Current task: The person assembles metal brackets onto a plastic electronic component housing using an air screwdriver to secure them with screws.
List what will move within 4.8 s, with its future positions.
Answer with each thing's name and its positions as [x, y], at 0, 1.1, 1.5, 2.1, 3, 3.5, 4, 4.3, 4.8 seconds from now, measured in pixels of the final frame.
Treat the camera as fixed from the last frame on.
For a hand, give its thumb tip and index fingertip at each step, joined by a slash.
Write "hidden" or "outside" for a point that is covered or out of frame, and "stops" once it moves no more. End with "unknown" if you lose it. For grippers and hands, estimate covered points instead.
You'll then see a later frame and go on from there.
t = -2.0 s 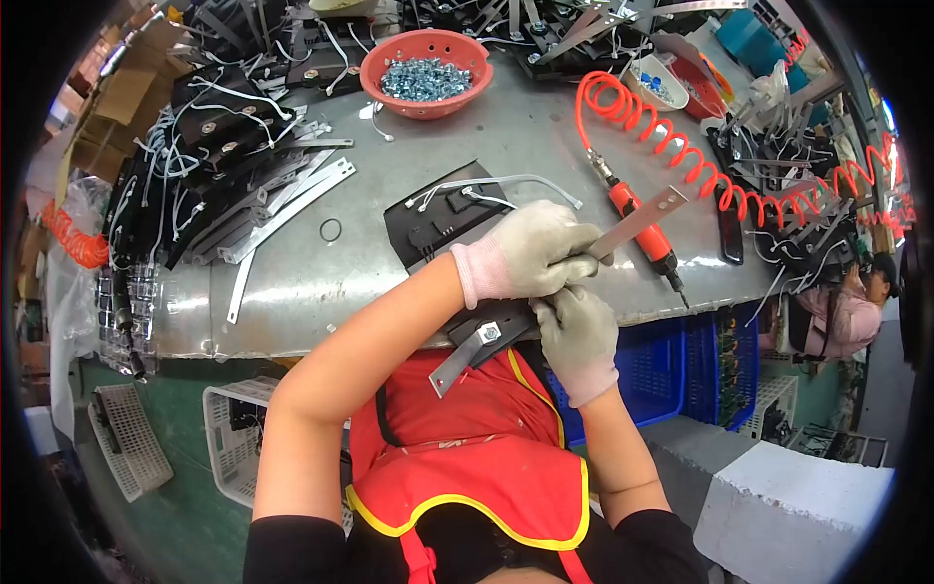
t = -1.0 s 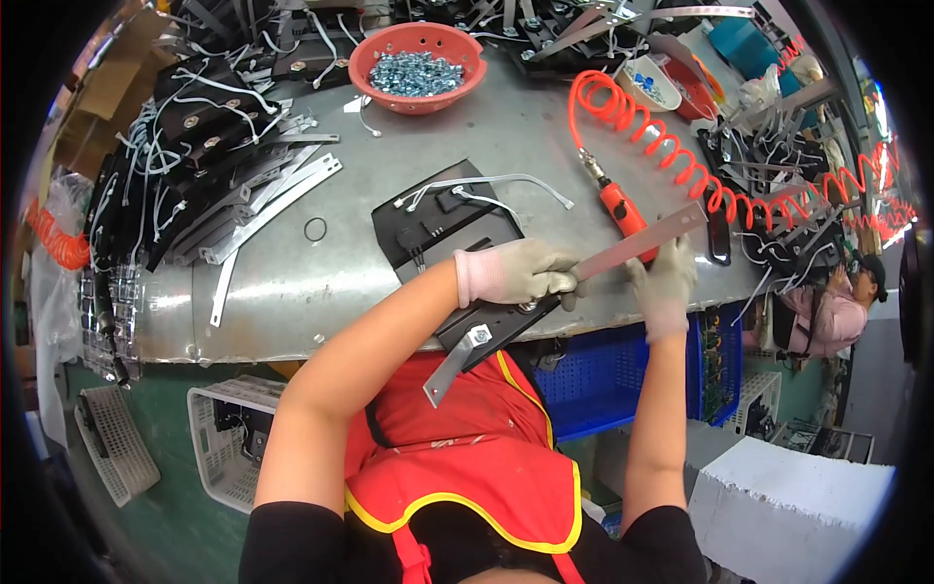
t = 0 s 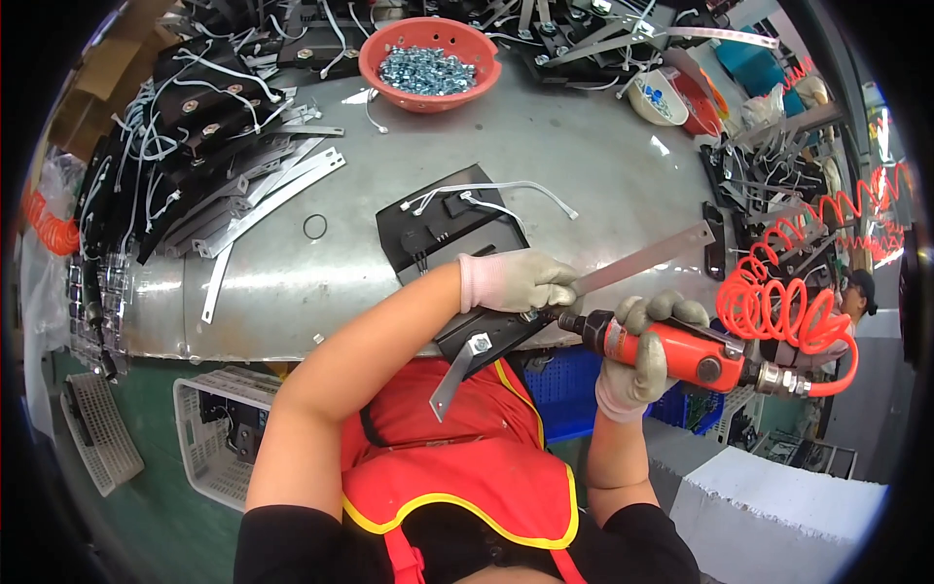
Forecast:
orange air screwdriver: [674, 355] [645, 324] [630, 337] [738, 404] [669, 279] [649, 251] stops
black plastic housing with wires: [460, 255] [462, 255] [460, 252] [463, 252] [515, 308] [647, 425] [538, 360] [542, 362] hidden
long metal bracket: [635, 263] [640, 266] [658, 271] [635, 274] [642, 287] [671, 478] hidden hidden hidden
left hand: [568, 298]/[572, 296] [566, 295]/[577, 290] [561, 301]/[577, 297] [572, 307]/[579, 313] [449, 386]/[455, 373] [546, 374]/[575, 351] [509, 348]/[531, 333] [515, 343]/[529, 331] [498, 331]/[515, 307]
right hand: [646, 342]/[684, 298] [595, 316]/[636, 278] [581, 319]/[622, 285] [725, 392]/[768, 335] [654, 295]/[652, 246] [699, 463]/[703, 460] [556, 364]/[556, 368] [519, 357]/[519, 358] [510, 357]/[511, 349]

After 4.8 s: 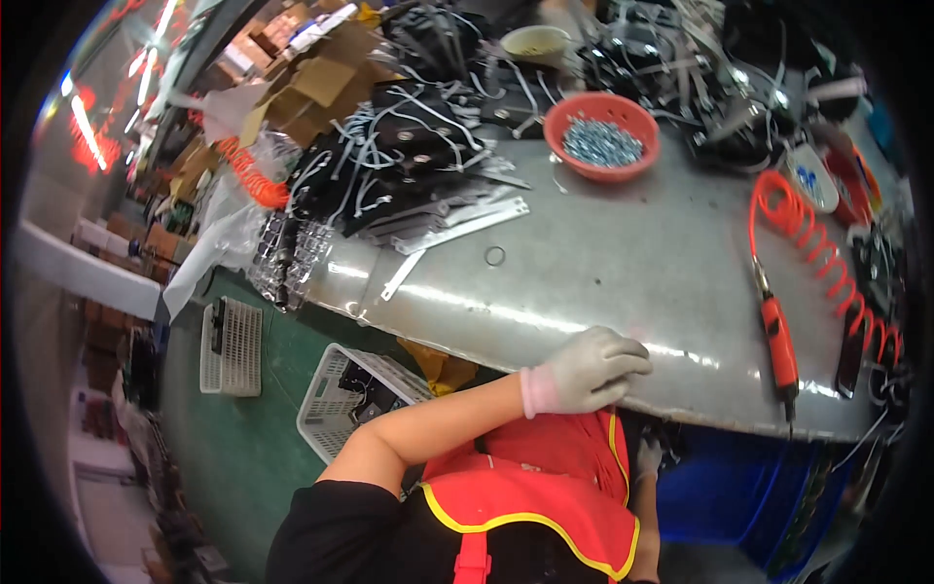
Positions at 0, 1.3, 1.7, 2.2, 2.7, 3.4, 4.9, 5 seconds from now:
black plastic housing with wires: [416, 134] [523, 190] [594, 287] [588, 286] [578, 281] stops
bent metal bracket: [403, 273] [403, 273] [403, 273] [394, 280] [451, 305] [482, 324] [522, 337] [521, 334]
left hand: [616, 380]/[637, 362] [434, 213]/[445, 195] [496, 287]/[488, 275] [393, 287]/[384, 279] [421, 296]/[423, 295] [500, 331]/[511, 324] [547, 355]/[550, 337] [547, 356]/[549, 336]
right hand: [641, 436]/[646, 430] [637, 410]/[637, 390] [646, 341]/[660, 311] [648, 342]/[665, 310] [533, 344]/[552, 307] [614, 149]/[605, 144] [553, 350]/[563, 340] [556, 352]/[570, 339]

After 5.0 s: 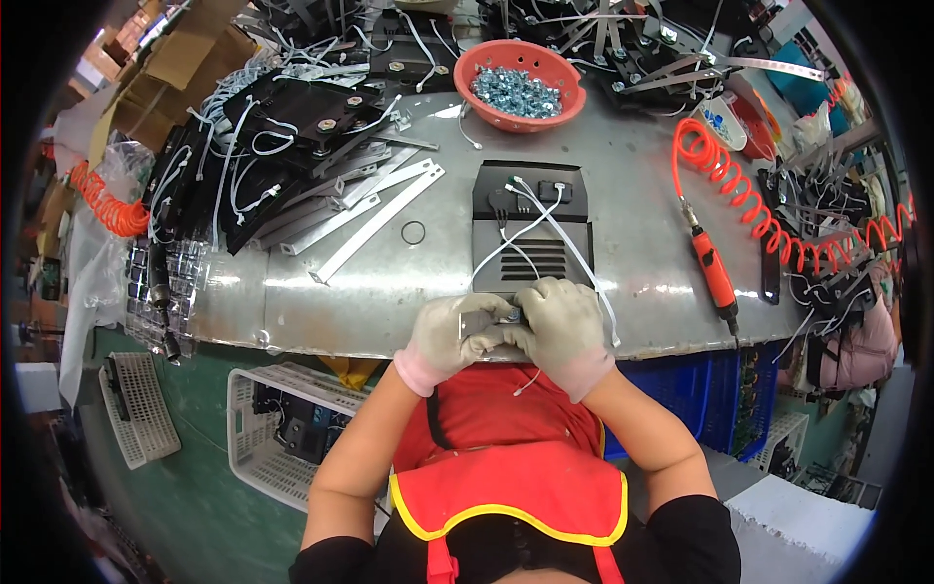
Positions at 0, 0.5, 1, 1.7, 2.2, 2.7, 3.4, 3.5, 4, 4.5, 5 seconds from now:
orange air screwdriver: [712, 272] [712, 272] [712, 272] [712, 272] [712, 272] [707, 254] [625, 332] [618, 334] [583, 309] [701, 249] [679, 247]
bent metal bracket: [479, 321] [475, 316] [472, 316] [467, 310] [472, 311] [483, 309] [489, 307] [486, 309] [499, 287] [497, 318] [497, 318]
left hand: [511, 337]/[500, 312] [505, 329]/[499, 314] [503, 325]/[492, 315] [499, 320]/[489, 326] [499, 324]/[490, 326] [508, 327]/[499, 319] [512, 329]/[504, 310] [512, 332]/[504, 310] [511, 317]/[512, 296] [440, 305]/[426, 269] [320, 290]/[309, 285]
right hand: [511, 327]/[524, 310] [507, 332]/[515, 307] [508, 333]/[517, 308] [505, 335]/[517, 306] [542, 314]/[554, 277] [695, 273]/[708, 254] [587, 339]/[622, 273] [570, 340]/[605, 278] [523, 309]/[532, 269] [672, 252]/[689, 220] [674, 262]/[697, 234]

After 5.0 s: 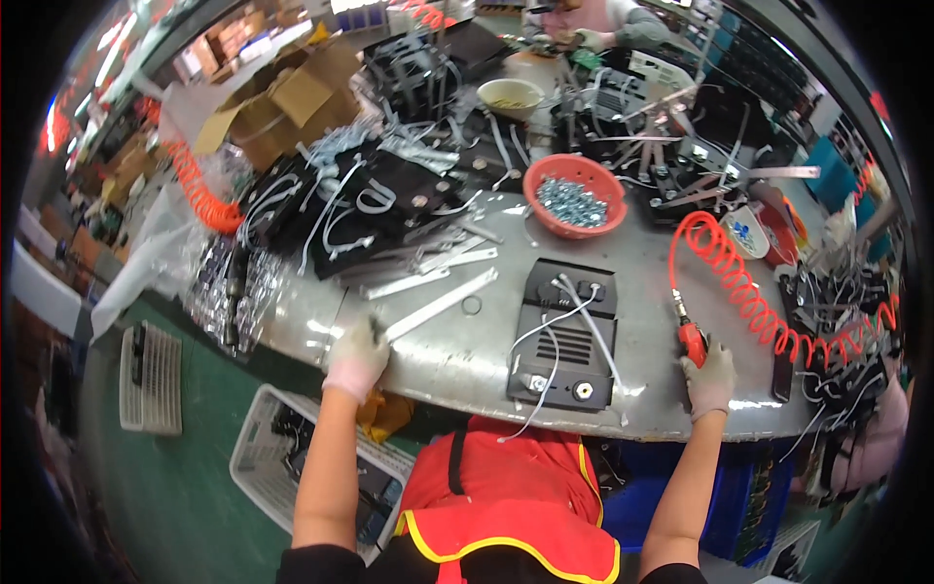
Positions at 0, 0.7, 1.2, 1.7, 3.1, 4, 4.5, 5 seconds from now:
black plastic housing with wires: [563, 337] [563, 337] [563, 337] [555, 353] [544, 344] stops
bent metal bracket: [525, 387] hidden hidden hidden [517, 417] [527, 424] stops
long metal bracket: [441, 304] [381, 302] [531, 275] [458, 285] [666, 335] [684, 368] [686, 370] [689, 374]
small silver screw: [537, 384] hidden hidden hidden [535, 407] stops
left hand: [380, 334]/[371, 329] [418, 376]/[424, 380] [538, 344]/[529, 354] [512, 363]/[513, 366] [617, 375]/[625, 373] [620, 390]/[636, 389] [619, 390]/[634, 389] [623, 391]/[627, 401]
right hand: [687, 359]/[710, 333] [573, 215]/[577, 210] [572, 216]/[575, 203] [573, 195]/[572, 187] [591, 404]/[589, 396] [582, 407]/[605, 407] [583, 407]/[600, 408] [693, 384]/[719, 360]

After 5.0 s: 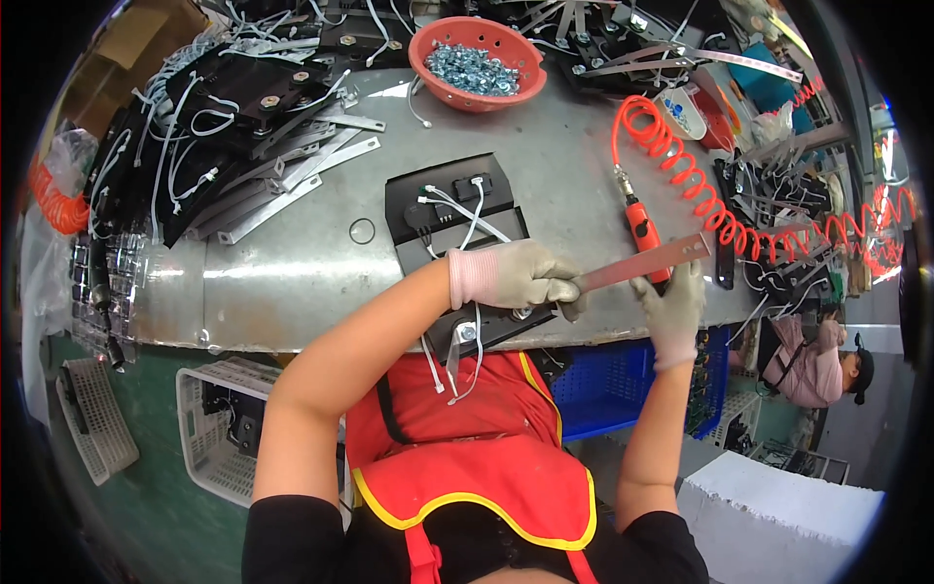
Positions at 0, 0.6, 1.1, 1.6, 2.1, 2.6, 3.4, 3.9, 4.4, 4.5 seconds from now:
orange air screwdriver: [648, 245] [667, 266] [673, 368] [635, 351] [640, 331] [633, 336] [671, 257] stops
black plastic housing with wires: [461, 248] [464, 248] [468, 248] [467, 249] [468, 249] [471, 247] [477, 261] [496, 272] [656, 413] [648, 422]
bent metal bracket: [457, 352] [457, 349] [465, 350] [470, 358] [485, 354] [481, 347] [455, 343] [424, 355] [659, 383] [646, 381]
long metal bracket: [635, 266] [628, 266] [645, 296] [665, 289] [693, 271] [689, 266] [606, 276] [553, 235] [659, 487] [639, 472]
left hand: [571, 297]/[575, 306] [576, 300]/[591, 303] [571, 311]/[577, 310] [568, 305]/[581, 303] [567, 299]/[575, 306] [572, 303]/[569, 308] [410, 261]/[436, 239] [447, 350]/[453, 348] [577, 393]/[608, 363] [564, 377]/[590, 354]
right hand: [641, 276]/[669, 250] [655, 299]/[651, 268] [646, 360]/[698, 310] [582, 334]/[634, 293] [584, 310]/[629, 272] [574, 316]/[620, 278] [655, 270]/[675, 244] [629, 352]/[629, 266] [717, 469]/[712, 468] [684, 429]/[681, 435]

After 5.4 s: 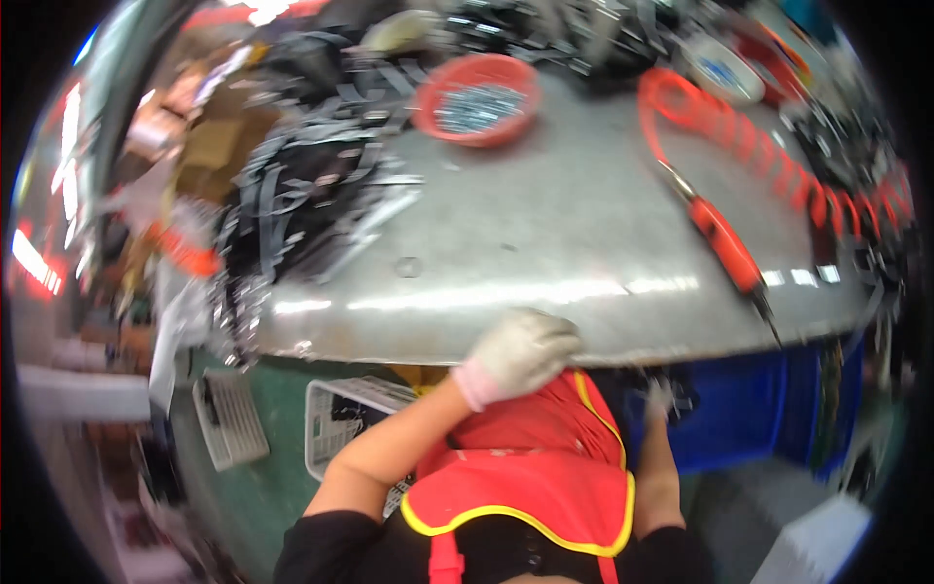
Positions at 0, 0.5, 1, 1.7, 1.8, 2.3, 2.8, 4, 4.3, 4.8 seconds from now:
black plastic housing with wires: [660, 394] [655, 372] [655, 374] hidden hidden hidden hidden hidden hidden hidden
black plastic housing with wires: hidden [311, 172] [331, 163] [410, 184] [485, 244] [540, 249] [510, 249] [513, 255] [517, 260] [525, 258]
bent metal bracket: hidden hidden hidden hidden hidden [357, 256] [338, 310] [454, 401] [490, 413] [473, 349]
left hand: [567, 361]/[580, 345] [305, 187]/[284, 182] [316, 173]/[316, 184] [342, 211]/[341, 183] [429, 268]/[435, 242] [350, 276]/[338, 268] [298, 302]/[297, 299] [479, 342]/[472, 308] [490, 362]/[487, 323] [492, 354]/[487, 341]
right hand: [655, 377]/[658, 368] [666, 392]/[670, 385] [654, 389]/[657, 379] [621, 388]/[611, 385] [596, 327]/[604, 303] [605, 295]/[608, 269] [573, 240]/[576, 208] [520, 317]/[520, 291] [506, 347]/[502, 323] [543, 322]/[544, 301]

